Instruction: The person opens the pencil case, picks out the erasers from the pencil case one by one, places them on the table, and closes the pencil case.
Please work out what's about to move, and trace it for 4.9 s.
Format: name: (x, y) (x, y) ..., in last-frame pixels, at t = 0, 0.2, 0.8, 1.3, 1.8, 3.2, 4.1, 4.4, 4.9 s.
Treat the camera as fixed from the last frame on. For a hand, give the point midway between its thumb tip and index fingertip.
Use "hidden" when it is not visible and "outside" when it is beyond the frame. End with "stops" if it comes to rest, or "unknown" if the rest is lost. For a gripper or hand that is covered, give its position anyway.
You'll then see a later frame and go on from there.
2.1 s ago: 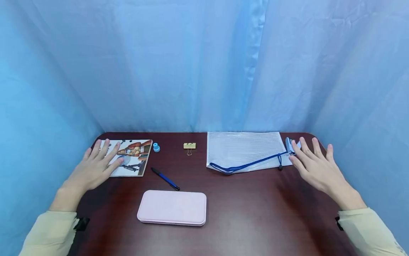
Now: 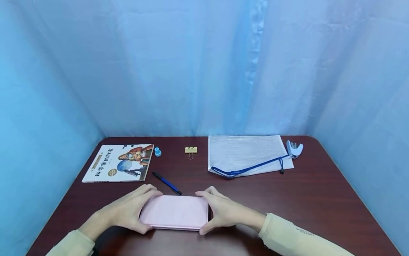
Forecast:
pink pencil case: (174, 212) (175, 210) (177, 207) (177, 207) (177, 207) (176, 205) (178, 195) stops
left hand: (163, 209) (164, 208) (165, 205) (164, 205) (165, 205) (163, 200) (156, 192) stops
right hand: (201, 210) (202, 209) (202, 208) (201, 207) (203, 208) (202, 200) (211, 180) (212, 181) (212, 188)

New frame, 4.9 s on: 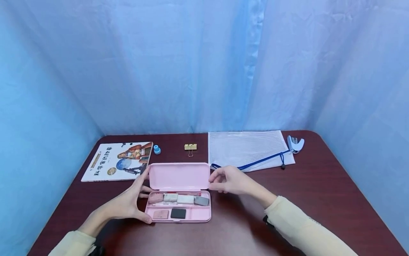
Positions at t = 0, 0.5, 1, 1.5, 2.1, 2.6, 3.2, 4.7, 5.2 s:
gray eraser: (201, 201) (201, 201) (200, 201) (200, 201) (200, 201) (220, 186) (233, 188) stops
right hand: (213, 186) (206, 199) (203, 199) (204, 200) (206, 200) (225, 185) (237, 185) (208, 175) (195, 197)

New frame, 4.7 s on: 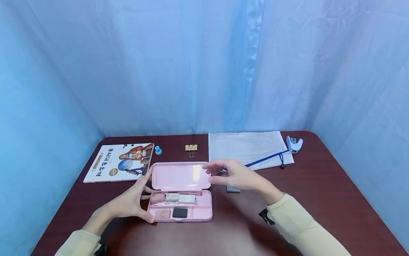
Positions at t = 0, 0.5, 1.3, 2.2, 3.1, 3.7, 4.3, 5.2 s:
white eraser: (187, 198) (187, 198) (187, 198) (187, 199) (217, 181) (256, 179) (257, 185) (258, 186)
right hand: (209, 174) (197, 196) (194, 202) (195, 201) (224, 182) (262, 177) (263, 183) (263, 179)

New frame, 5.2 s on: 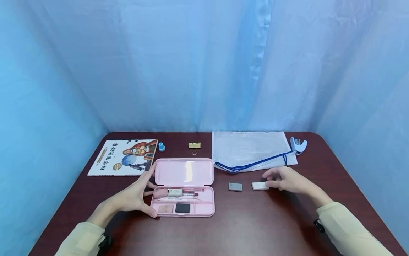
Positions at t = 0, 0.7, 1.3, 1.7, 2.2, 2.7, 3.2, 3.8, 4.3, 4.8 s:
right hand: (266, 180) (240, 167) (203, 178) (191, 186) (189, 190) (189, 193) (184, 195) stops

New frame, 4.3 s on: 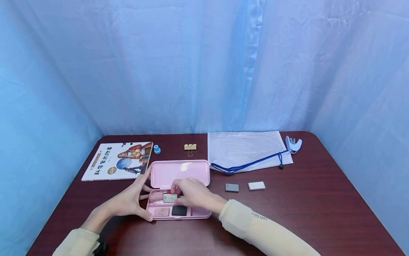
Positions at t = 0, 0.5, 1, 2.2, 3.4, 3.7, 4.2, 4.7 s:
worn off-white eraser: (170, 198) (171, 198) (188, 188) (281, 183) stops
right hand: (178, 197) (179, 195) (196, 185) (285, 179) (286, 173) (267, 169) (215, 178) (176, 188)

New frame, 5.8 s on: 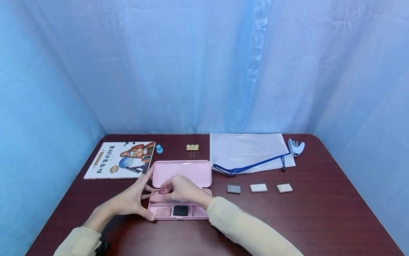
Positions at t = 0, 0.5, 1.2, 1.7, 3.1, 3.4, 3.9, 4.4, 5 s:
pink eraser: (158, 196) (157, 197) (157, 197) (167, 195) (232, 205) (236, 206) (237, 207) (236, 207) hidden
right hand: (165, 195) (164, 200) (164, 200) (175, 196) (238, 205) (242, 206) (241, 203) (230, 196) (193, 212)

